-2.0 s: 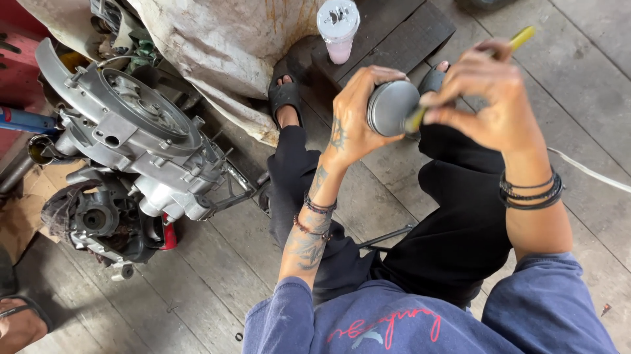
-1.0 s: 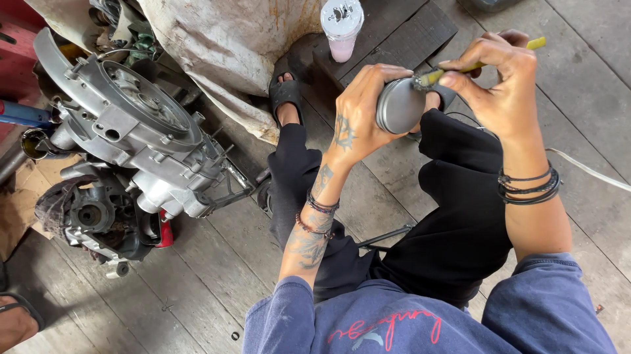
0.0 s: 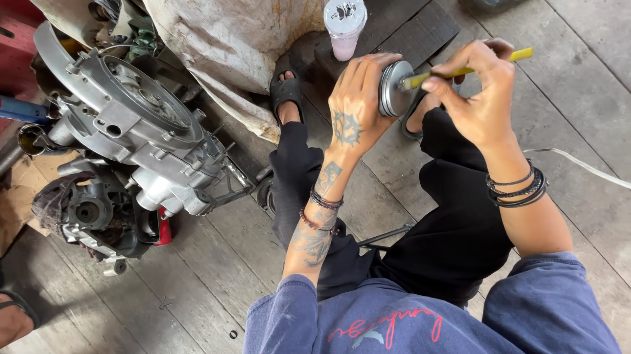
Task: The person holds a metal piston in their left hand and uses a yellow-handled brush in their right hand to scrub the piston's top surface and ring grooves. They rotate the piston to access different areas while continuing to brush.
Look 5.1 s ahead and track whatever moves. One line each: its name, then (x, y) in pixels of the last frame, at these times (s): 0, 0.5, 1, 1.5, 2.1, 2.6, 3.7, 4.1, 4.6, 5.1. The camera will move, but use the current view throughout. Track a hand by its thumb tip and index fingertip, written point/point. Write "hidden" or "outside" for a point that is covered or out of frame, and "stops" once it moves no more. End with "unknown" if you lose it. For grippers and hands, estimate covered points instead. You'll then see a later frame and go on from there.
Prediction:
silver metal piston: (393, 89) (396, 95) (398, 101) (407, 107) (396, 103) (397, 103) (403, 107) (400, 104) (403, 111) (408, 115)
yellow-handled wire brush: (463, 70) (455, 90) (462, 77) (478, 65) (467, 89) (470, 81) (465, 87) (458, 96) (473, 79) (480, 74)
left hand: (404, 80)/(397, 58) (396, 99)/(400, 66) (411, 105)/(406, 72) (421, 110)/(415, 79) (411, 115)/(405, 75) (412, 119)/(405, 77) (433, 122)/(412, 82) (408, 113)/(407, 80) (427, 121)/(413, 89) (415, 129)/(420, 88)
right hand: (421, 79)/(441, 77) (412, 118)/(426, 110) (415, 100)/(435, 94) (435, 78)/(458, 73) (432, 118)/(459, 108) (435, 103)/(451, 94) (427, 113)/(445, 107) (414, 138)/(429, 124) (416, 112)/(436, 99) (427, 95)/(451, 86)

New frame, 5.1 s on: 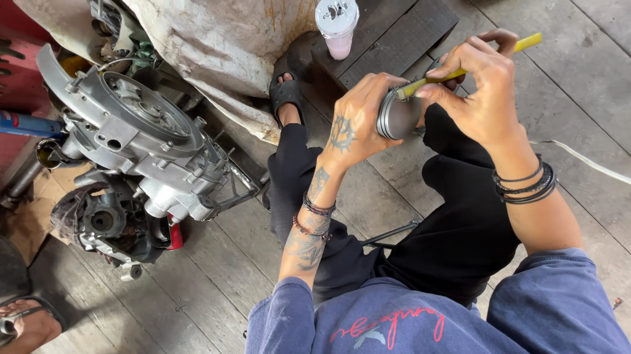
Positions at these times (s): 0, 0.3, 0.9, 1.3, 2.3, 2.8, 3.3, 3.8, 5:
silver metal piston: (396, 113) (389, 108) (398, 119) (400, 121) (396, 112) (388, 97) (393, 120) (396, 115) (387, 103)
yellow-handled wire brush: (466, 68) (459, 84) (467, 68) (476, 65) (474, 83) (445, 104) (473, 68) (443, 88) (449, 93)
left hand: (406, 127)/(406, 86) (420, 126)/(397, 84) (410, 135)/(405, 92) (416, 142)/(410, 93) (415, 129)/(409, 87) (416, 126)/(391, 69) (420, 140)/(401, 89) (423, 127)/(400, 83) (402, 95)/(393, 68)
right hand: (413, 93)/(439, 81) (415, 130)/(434, 116) (418, 89)/(444, 80) (424, 89)/(448, 83) (432, 126)/(454, 113) (400, 133)/(421, 122) (467, 83)/(488, 49) (403, 130)/(430, 81) (431, 86)/(438, 79)

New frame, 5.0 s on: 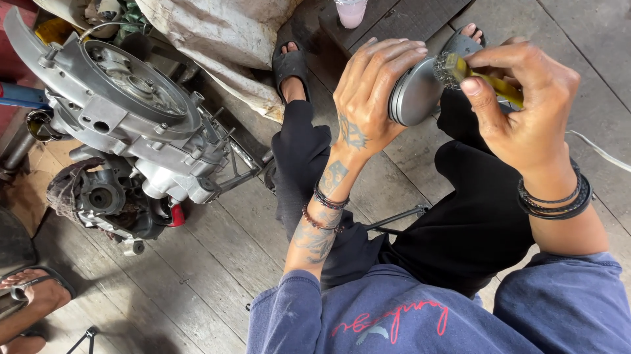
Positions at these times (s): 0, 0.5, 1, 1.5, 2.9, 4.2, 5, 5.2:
silver metal piston: (412, 92) (414, 92) (410, 82) (413, 79) (414, 80) (413, 88) (415, 92) (414, 98)
yellow-handled wire brush: (488, 84) (487, 86) (481, 105) (483, 110) (483, 78) (504, 104) (510, 101) (534, 72)
left hand: (432, 85)/(423, 51) (432, 86)/(424, 51) (440, 88)/(413, 44) (438, 79)/(416, 43) (435, 80)/(417, 44) (445, 100)/(421, 53) (446, 117)/(426, 56) (445, 118)/(430, 64)
right hand: (467, 75)/(474, 65) (457, 77)/(472, 68) (436, 94)/(451, 90) (428, 109)/(444, 104) (450, 65)/(469, 60) (445, 102)/(463, 101) (444, 110)/(459, 105) (463, 79)/(485, 78)

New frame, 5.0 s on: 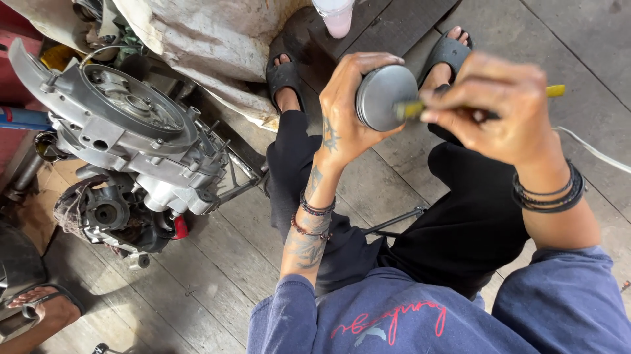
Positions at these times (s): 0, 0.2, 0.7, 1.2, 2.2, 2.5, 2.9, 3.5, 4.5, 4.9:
silver metal piston: (385, 97) (386, 103) (383, 101) (384, 102) (386, 102) (384, 97) (377, 99) (377, 111) (358, 96) (362, 93)
yellow-handled wire brush: (478, 101) (498, 73) (492, 77) (489, 83) (479, 92) (472, 99) (467, 118) (497, 98) (457, 91) (458, 96)
left hand: (415, 119)/(394, 63) (416, 121)/(398, 70) (416, 118)/(396, 68) (415, 117)/(397, 70) (411, 114)/(397, 71) (416, 111)/(394, 65) (402, 107)/(383, 65) (392, 108)/(383, 78) (377, 92)/(350, 65) (385, 94)/(352, 62)
right hand: (418, 112)/(431, 108) (433, 82)/(454, 80) (429, 91)/(447, 89) (425, 88)/(443, 87) (419, 111)/(431, 104) (408, 123)/(421, 116) (401, 146)/(412, 136) (465, 97)/(484, 81) (417, 117)/(413, 99) (414, 121)/(412, 105)

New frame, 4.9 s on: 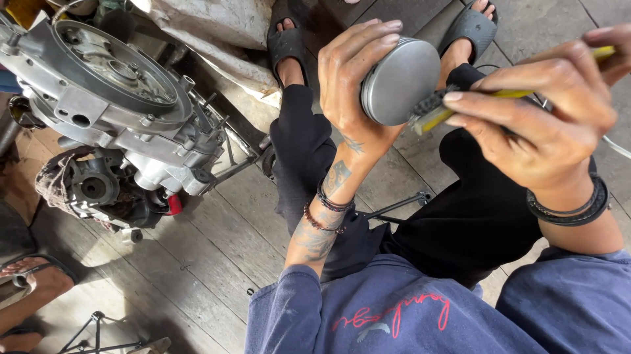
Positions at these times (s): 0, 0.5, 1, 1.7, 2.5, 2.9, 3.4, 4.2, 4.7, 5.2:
silver metal piston: (397, 81) (405, 78) (410, 70) (397, 69) (428, 75) (433, 86) (432, 86) (419, 84) (414, 72) (421, 76)
yellow-handled wire brush: (513, 90) (504, 99) (509, 86) (522, 84) (524, 74) (534, 68) (543, 74) (545, 76) (541, 76) (529, 73)
left hand: (425, 84)/(390, 41) (411, 59)/(395, 37) (441, 82)/(389, 30) (440, 59)/(378, 30) (452, 90)/(436, 29) (453, 89)/(452, 40) (455, 98)/(451, 40) (456, 112)/(436, 42) (443, 78)/(424, 29) (442, 75)/(435, 31)
right hand: (455, 117)/(451, 97) (451, 120)/(441, 106) (457, 105)/(455, 83) (448, 110)/(447, 83) (467, 96)/(469, 66) (476, 93)/(474, 64) (462, 104)/(460, 87) (464, 104)/(465, 94) (444, 113)/(445, 100) (446, 106)/(446, 93)

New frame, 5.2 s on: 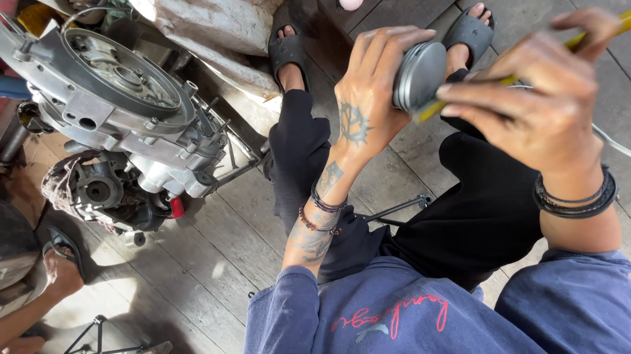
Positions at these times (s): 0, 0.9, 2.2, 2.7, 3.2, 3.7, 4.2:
silver metal piston: (416, 77) (427, 91) (442, 102) (434, 93) (419, 95) (420, 84) (410, 81)
yellow-handled wire brush: (519, 72) (530, 47) (549, 41) (549, 63) (551, 49) (546, 50) (570, 53)
left hand: (436, 76)/(428, 33) (436, 57)/(444, 53) (420, 121)/(465, 59) (445, 147)/(426, 49) (380, 107)/(440, 55) (392, 93)/(425, 49) (377, 91)/(426, 40)
right hand: (440, 105)/(440, 93) (471, 69)/(478, 55) (496, 54)/(497, 41) (516, 54)/(512, 36) (517, 70)/(511, 50) (500, 62)/(502, 55) (547, 67)/(529, 50)

